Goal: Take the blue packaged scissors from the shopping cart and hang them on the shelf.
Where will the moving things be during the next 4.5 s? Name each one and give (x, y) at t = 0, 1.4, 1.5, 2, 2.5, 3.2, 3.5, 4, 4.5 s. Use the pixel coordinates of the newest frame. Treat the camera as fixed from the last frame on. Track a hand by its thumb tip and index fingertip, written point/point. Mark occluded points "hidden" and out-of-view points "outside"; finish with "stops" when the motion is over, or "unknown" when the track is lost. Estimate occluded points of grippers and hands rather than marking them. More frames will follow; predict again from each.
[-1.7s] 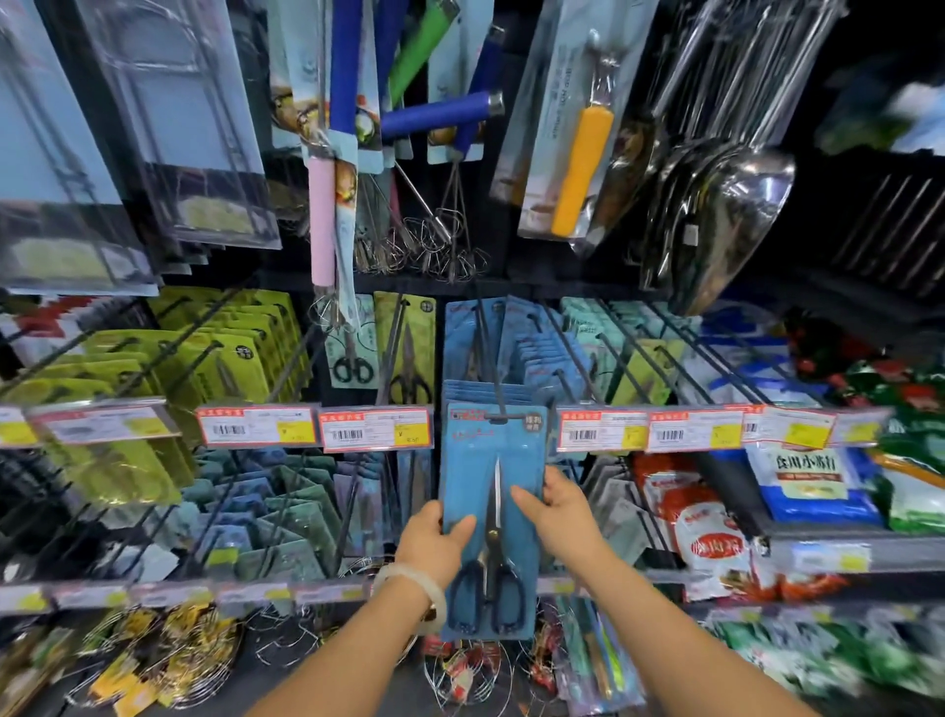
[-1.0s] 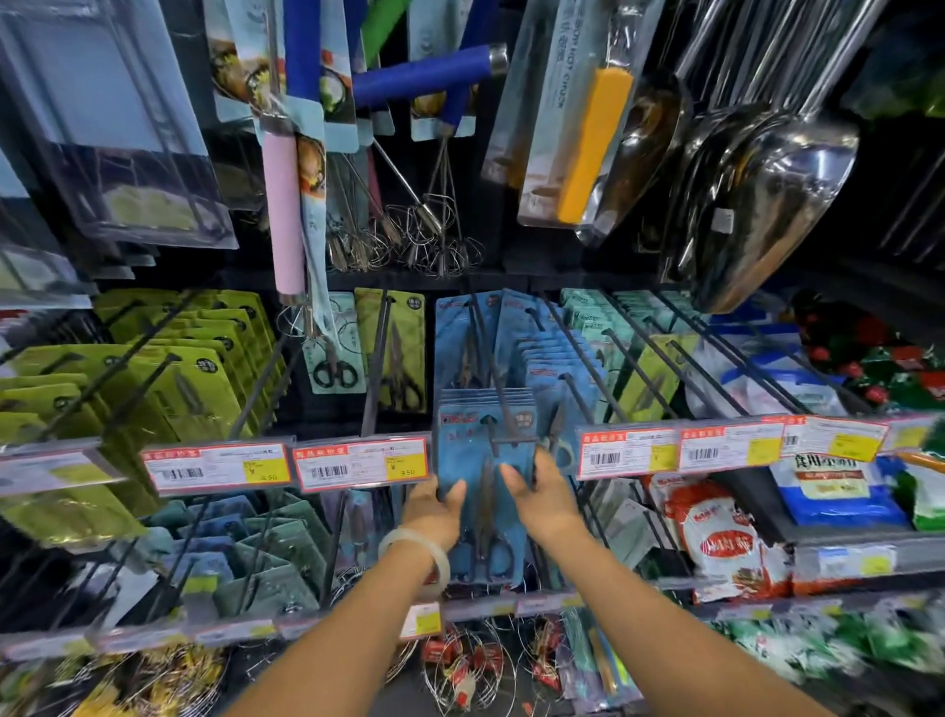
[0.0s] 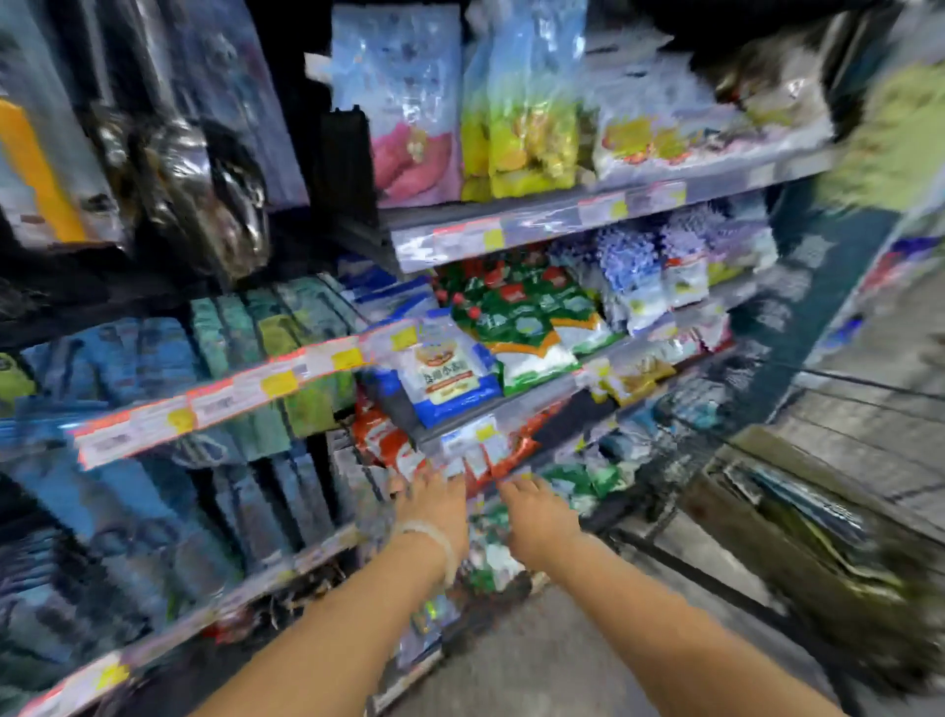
blue packaged scissors: (809, 506) (809, 506) (809, 506) (798, 501) (789, 515) (777, 502) (765, 431) (641, 382) (418, 597)
blue packaged scissors: hidden (830, 516) (830, 516) (830, 516) (830, 516) (838, 497) (822, 414) (727, 340) (505, 466)
left hand: (455, 518)/(453, 468) (815, 439)/(814, 423) (812, 446)/(807, 432) (802, 484)/(784, 475) (809, 496)/(770, 498) (772, 478)/(764, 488) (763, 412)/(765, 424) (648, 376)/(634, 389) (389, 609)/(428, 645)
right hand: (498, 525)/(501, 478) (879, 468)/(891, 461) (866, 470)/(875, 463) (841, 498)/(837, 497) (829, 500)/(827, 501) (831, 489)/(838, 496) (826, 432)/(827, 422) (727, 363)/(723, 349) (516, 487)/(501, 471)

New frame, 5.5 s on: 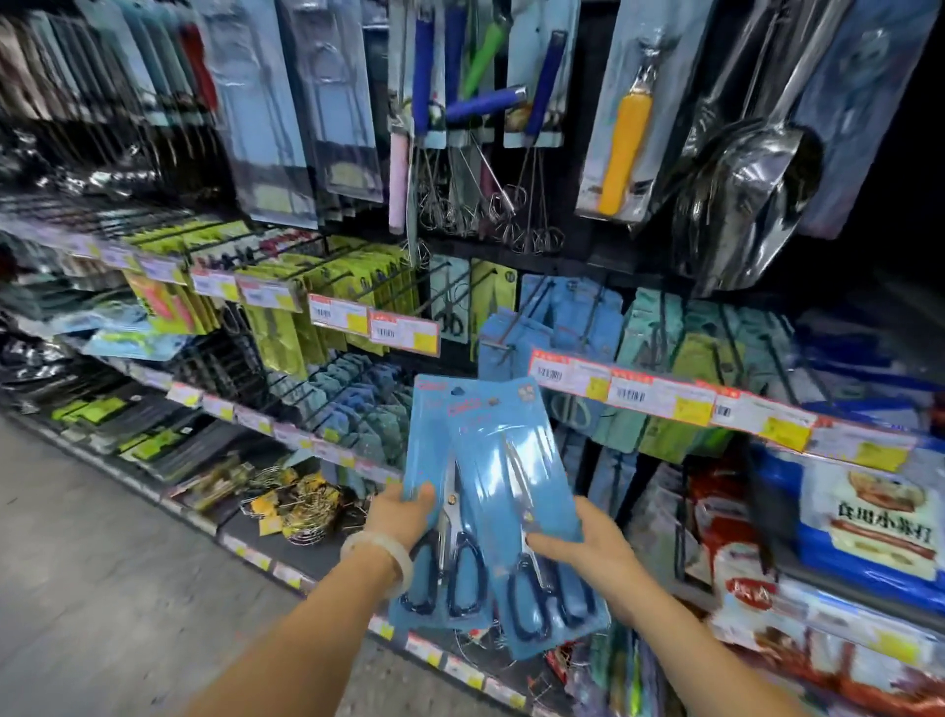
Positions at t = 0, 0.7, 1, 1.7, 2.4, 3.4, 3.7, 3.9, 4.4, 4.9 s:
blue packaged scissors: (443, 500) (476, 436) (477, 440) (484, 412) (518, 419) hidden hidden hidden hidden hidden
blue packaged scissors: (524, 514) (519, 492) (520, 485) (520, 473) (463, 462) (469, 458) (474, 446) (479, 447) (489, 412) (489, 412)
left hand: (427, 487)/(432, 501) (464, 430)/(462, 439) (462, 439)/(463, 455) (468, 405)/(465, 432) (453, 474)/(458, 479) (454, 467)/(455, 463) (459, 453)/(460, 455) (461, 452)/(461, 457) (494, 493)/(479, 471) (810, 675)/(838, 615)
right hand: (528, 541)/(540, 510) (517, 516)/(541, 494) (515, 510)/(541, 491) (515, 494)/(537, 481) (466, 546)/(462, 536) (487, 468)/(488, 460) (491, 456)/(492, 451) (496, 461)/(496, 459) (526, 476)/(561, 476) outside/(921, 694)

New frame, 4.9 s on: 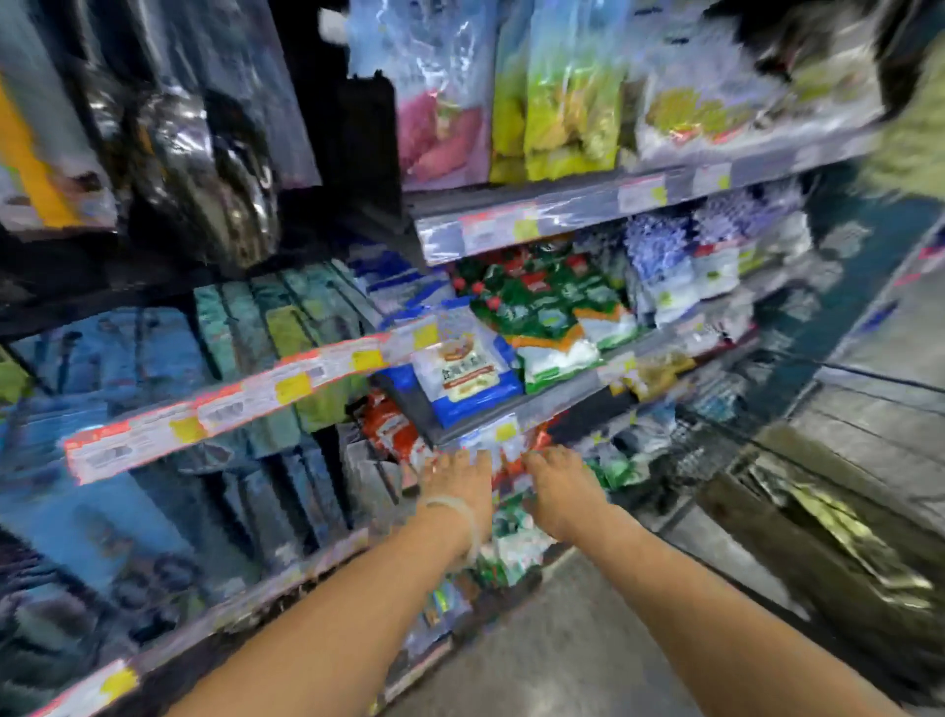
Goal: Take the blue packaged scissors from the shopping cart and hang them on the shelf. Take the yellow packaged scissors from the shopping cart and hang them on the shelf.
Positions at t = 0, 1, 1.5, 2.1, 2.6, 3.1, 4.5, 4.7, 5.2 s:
yellow packaged scissors: (842, 532) (842, 532) (842, 532) (851, 539) (851, 507) (801, 490) (663, 444) (586, 555) outside
yellow packaged scissors: hidden hidden hidden hidden (914, 540) (869, 551) (772, 403) (693, 494) (414, 697)
left hand: (486, 497)/(479, 446) (874, 449)/(868, 425) (876, 463)/(859, 442) (864, 514)/(832, 502) (869, 495)/(834, 503) (806, 471)/(794, 482) (689, 433)/(648, 452) (624, 567)/(578, 588) outside
right hand: (525, 496)/(529, 451) (934, 487)/outside (931, 499)/(940, 494) (877, 548)/(890, 542) (879, 510)/(890, 514) (872, 555)/(887, 553) (759, 421)/(756, 403) (691, 515)/(674, 484) outside/(407, 677)

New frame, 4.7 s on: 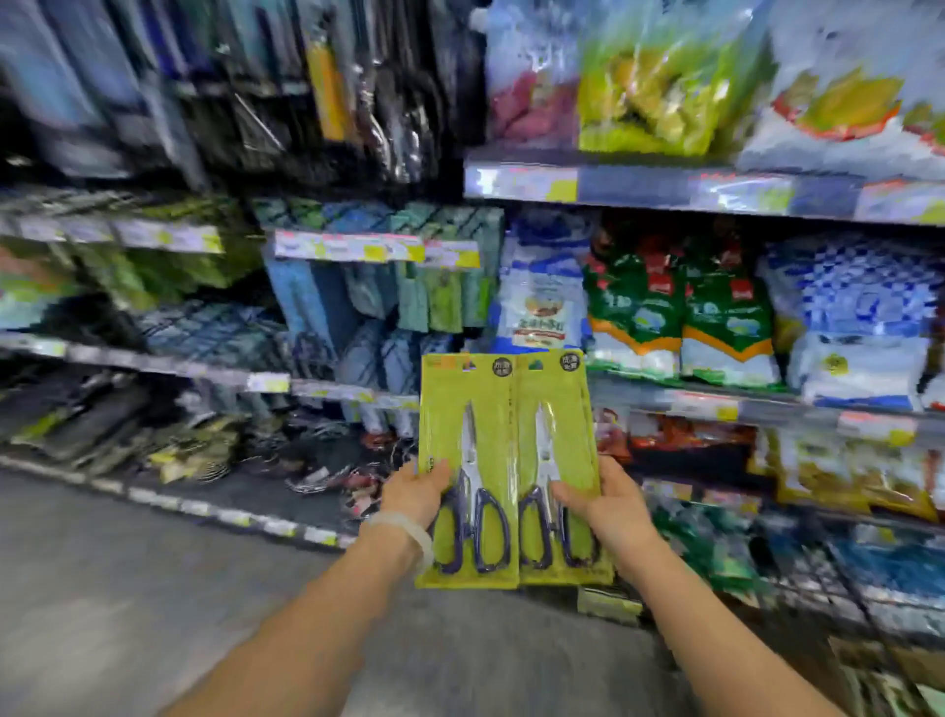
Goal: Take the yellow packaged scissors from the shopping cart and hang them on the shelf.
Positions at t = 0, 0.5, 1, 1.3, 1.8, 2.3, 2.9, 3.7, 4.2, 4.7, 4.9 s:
yellow packaged scissors: (468, 470) (191, 436) (144, 354) (146, 337) (131, 318) (134, 312) (128, 312) (155, 281) (185, 284) (204, 251) (204, 251)
yellow packaged scissors: (554, 467) (281, 407) (231, 338) (230, 330) (199, 313) (205, 313) (232, 305) (217, 228) (217, 228) hidden hidden
left hand: (447, 462)/(427, 466) (182, 434)/(186, 445) (143, 359)/(143, 362) (151, 349)/(139, 352) (132, 316)/(132, 327) (142, 312)/(148, 323) (143, 314)/(151, 325) (191, 306)/(192, 309) (211, 304)/(214, 309) (254, 368)/(273, 336) (311, 376)/(343, 338)
right hand: (548, 488)/(564, 464) (281, 424)/(288, 400) (223, 341)/(246, 332) (226, 334)/(244, 324) (199, 324)/(213, 312) (194, 302)/(241, 316) (234, 299)/(237, 309) (209, 299)/(203, 297) (233, 291)/(247, 299) (278, 368)/(311, 358) (332, 381)/(366, 369)

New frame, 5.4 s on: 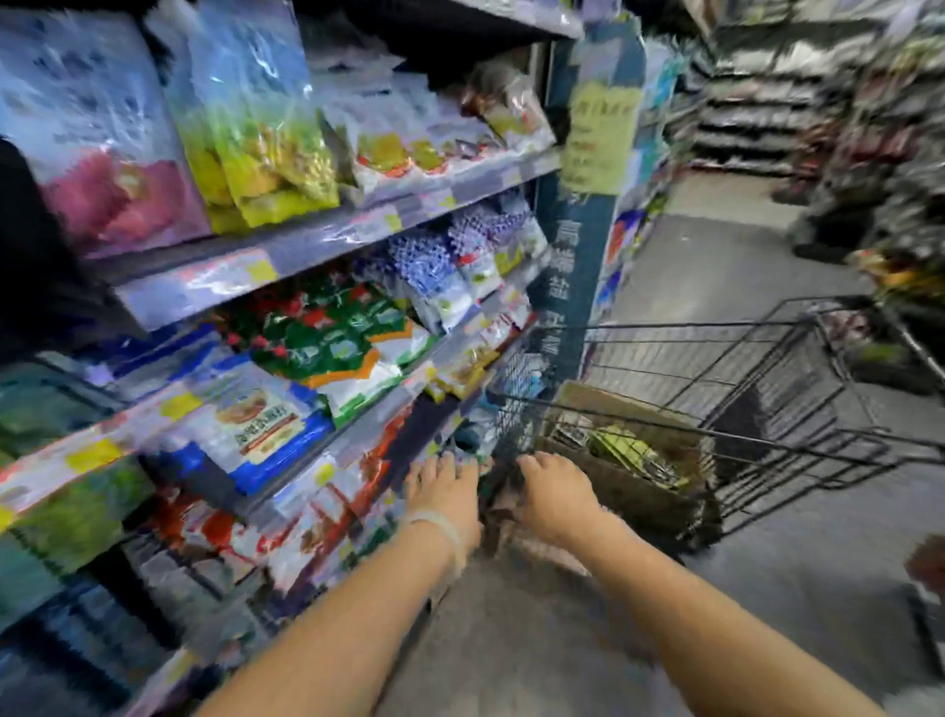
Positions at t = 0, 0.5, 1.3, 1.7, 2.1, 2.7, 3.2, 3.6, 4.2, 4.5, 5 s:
yellow packaged scissors: (635, 455) (635, 455) (635, 455) (638, 453) (642, 438) (586, 418) (584, 391) (539, 341) (372, 435) (148, 645) outside
yellow packaged scissors: hidden hidden hidden hidden hidden (645, 425) (634, 379) (590, 299) (431, 372) (236, 521) outside
left hand: (474, 509)/(468, 450) (582, 422)/(584, 387) (609, 403)/(601, 394) (622, 438)/(606, 431) (634, 429)/(609, 436) (582, 411)/(579, 418) (580, 386)/(578, 390) (534, 336)/(533, 346) (368, 434)/(369, 446) (136, 657)/(127, 666) outside
right hand: (512, 506)/(520, 460) (614, 429)/(625, 405) (646, 417)/(654, 412) (642, 454)/(651, 443) (645, 433)/(650, 432) (641, 462)/(649, 459) (632, 416)/(631, 416) (576, 330)/(577, 327) (419, 403)/(416, 392) (230, 556)/(222, 532) outside

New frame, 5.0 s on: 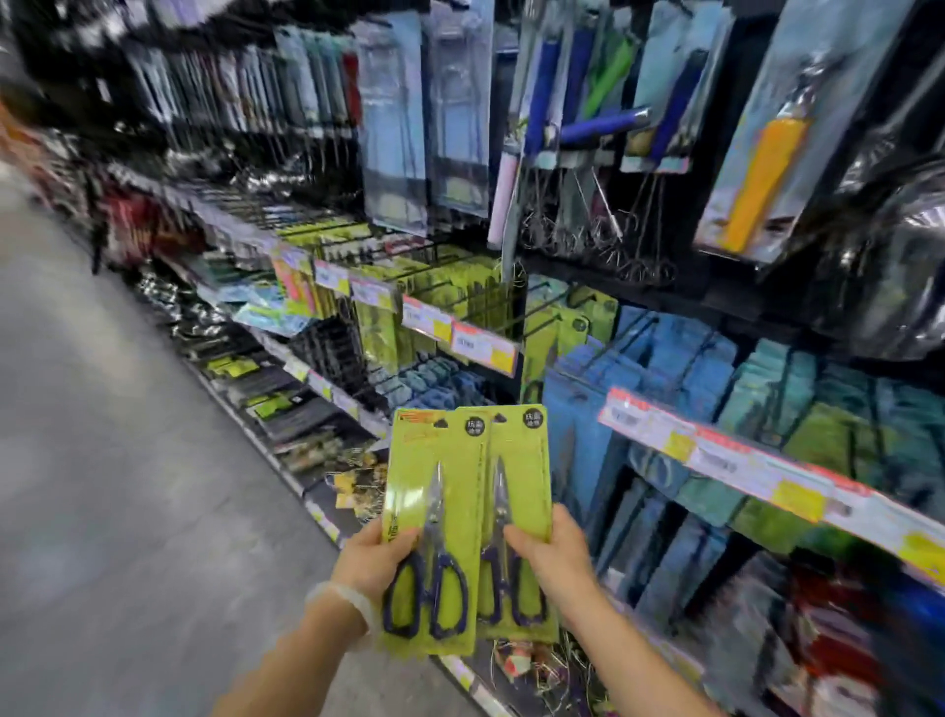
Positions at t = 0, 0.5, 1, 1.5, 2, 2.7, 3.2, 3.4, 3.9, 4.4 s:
yellow packaged scissors: (434, 529) (420, 451) (418, 430) (446, 441) (468, 423) (486, 417) (503, 409) (508, 397) (508, 397) hidden
yellow packaged scissors: (511, 522) (486, 417) (491, 400) (514, 329) (514, 329) hidden hidden hidden hidden hidden
left hand: (418, 536)/(421, 533) (408, 449)/(411, 454) (402, 422)/(407, 428) (437, 437)/(435, 442) (457, 423)/(451, 429) (470, 418)/(468, 416) (467, 424)/(460, 417) (468, 476)/(477, 441) (680, 709)/(768, 683) unknown
right hand: (504, 531)/(516, 515) (486, 431)/(507, 423) (510, 403)/(529, 422) (458, 441)/(459, 441) (480, 425)/(477, 422) (501, 417)/(506, 414) (498, 433)/(532, 441) (504, 495)/(541, 491) outside unknown

